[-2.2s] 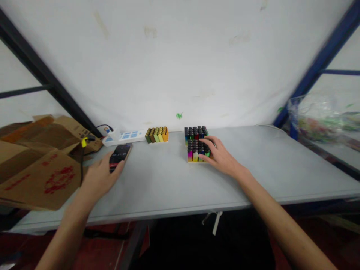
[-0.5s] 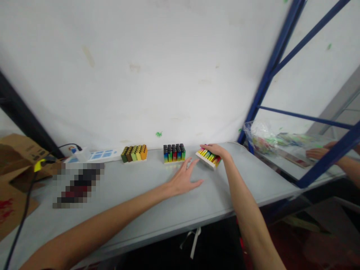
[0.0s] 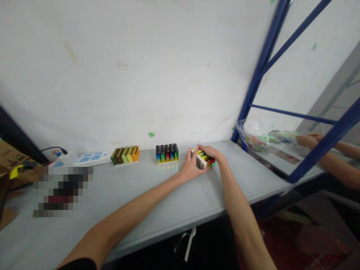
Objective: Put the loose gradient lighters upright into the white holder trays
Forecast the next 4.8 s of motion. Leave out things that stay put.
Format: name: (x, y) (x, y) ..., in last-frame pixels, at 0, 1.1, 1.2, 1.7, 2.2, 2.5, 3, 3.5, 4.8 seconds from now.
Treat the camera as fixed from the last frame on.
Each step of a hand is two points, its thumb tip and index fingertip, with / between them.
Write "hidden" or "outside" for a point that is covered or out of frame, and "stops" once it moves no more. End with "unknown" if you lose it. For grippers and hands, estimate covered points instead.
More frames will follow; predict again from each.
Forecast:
bunch of gradient lighters: (206, 158) (209, 158) (210, 158) (213, 158) (215, 161) (215, 161) (218, 168) (217, 165) (221, 169)
left hand: (209, 170)/(200, 149) (209, 170)/(197, 147) (209, 170)/(197, 147) (210, 172)/(201, 150) (210, 172)/(201, 150) (210, 172)/(202, 151) (211, 173)/(202, 149) (211, 173)/(202, 149) (88, 165)/(85, 168)
right hand: (198, 146)/(200, 153) (201, 147)/(200, 152) (202, 147)/(202, 151) (211, 148)/(209, 153) (213, 149)/(211, 153) (209, 148)/(210, 153) (200, 154)/(198, 154) (204, 150)/(208, 156) (201, 153)/(199, 154)

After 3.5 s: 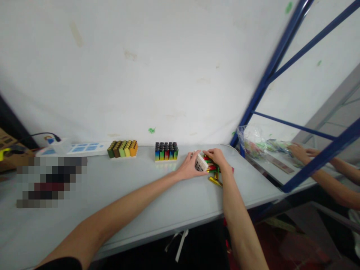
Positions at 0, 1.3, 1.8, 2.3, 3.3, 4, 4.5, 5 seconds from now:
black smartphone: (55, 178) (60, 176) (60, 176) (58, 174) (54, 167) (62, 165) (67, 168) (59, 177)
left hand: (208, 175)/(201, 151) (83, 156)/(79, 158) (74, 159)/(70, 161) unknown
right hand: (204, 151)/(207, 158) (199, 154)/(197, 155) stops

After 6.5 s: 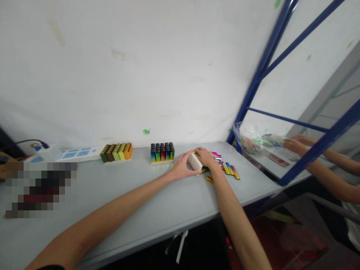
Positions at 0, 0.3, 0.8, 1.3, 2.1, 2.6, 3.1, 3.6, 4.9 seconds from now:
white holder tray: (195, 162) (194, 162) (194, 162) (193, 162) (184, 169) (159, 185) (145, 172) (157, 153) (157, 154)
white holder tray: (163, 161) (163, 161) (163, 161) (163, 161) (163, 161) (163, 161) (166, 163) (174, 169) (184, 164)
bunch of gradient lighters: (163, 152) (163, 152) (163, 152) (163, 152) (163, 152) (163, 152) (165, 154) (176, 161) hidden
left hand: (200, 173)/(195, 151) (200, 173)/(194, 150) (200, 172)/(193, 150) (199, 172)/(193, 151) (190, 180)/(186, 161) (155, 202)/(156, 180) (135, 183)/(141, 173) (151, 159)/(152, 159) (193, 174)/(186, 149)
right hand: (194, 154)/(193, 152) (193, 153)/(192, 153) (195, 156)/(192, 154) (193, 158)/(191, 154) (191, 155)/(190, 154) (167, 154)/(167, 144) (152, 158)/(158, 147) (163, 154)/(174, 149) unknown

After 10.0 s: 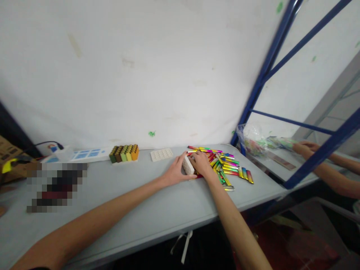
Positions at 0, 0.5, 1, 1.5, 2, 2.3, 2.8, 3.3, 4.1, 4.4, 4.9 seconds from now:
white holder tray: (161, 154) (161, 154) (161, 154) (161, 154) (161, 154) (161, 154) (161, 154) (161, 153) (172, 171) stops
white holder tray: (188, 166) (187, 165) (188, 165) (188, 165) (189, 165) (181, 168) (167, 169) (168, 161) (171, 187) (171, 191) (173, 187)
red-gold gradient lighter: hidden hidden hidden hidden hidden hidden (186, 155) (186, 155) (186, 155) (185, 155) (178, 152)
left hand: (196, 177)/(188, 152) (195, 176)/(190, 154) (196, 176)/(190, 154) (196, 175)/(190, 154) (195, 175)/(190, 154) (190, 178)/(182, 161) (164, 182)/(164, 171) (165, 168)/(162, 166) (165, 198)/(166, 188) (166, 202)/(166, 188) (169, 198)/(168, 185)
right hand: (189, 159)/(190, 158) (190, 159)/(190, 158) (190, 160)/(190, 158) (189, 164)/(186, 156) (189, 164)/(186, 157) (188, 161)/(187, 158) (187, 161)/(186, 159) (187, 160)/(186, 159) (194, 159)/(193, 158) (187, 157)/(184, 155) (177, 153)/(175, 149)

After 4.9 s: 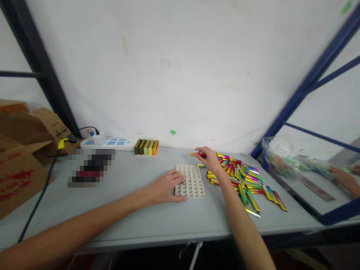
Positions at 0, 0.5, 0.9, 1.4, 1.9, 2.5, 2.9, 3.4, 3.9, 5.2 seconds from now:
red-gold gradient lighter: (197, 154) (183, 160) (186, 159) (181, 161) stops
blue-gold gradient lighter: hidden hidden hidden (206, 166) (201, 165) (199, 158) (188, 161) stops
pink-gold gradient lighter: hidden (209, 155) (209, 155) (209, 155) (209, 155) (209, 155) (209, 155) (209, 155) (209, 155) (200, 154)
right hand: (196, 155)/(194, 151) (181, 165)/(181, 162) (182, 161)/(184, 160) (179, 165)/(181, 162) (201, 165)/(200, 162) (197, 159)/(197, 157) (186, 165)/(187, 163) (186, 161)/(188, 160) (186, 166)/(187, 164) (200, 155)/(198, 149)

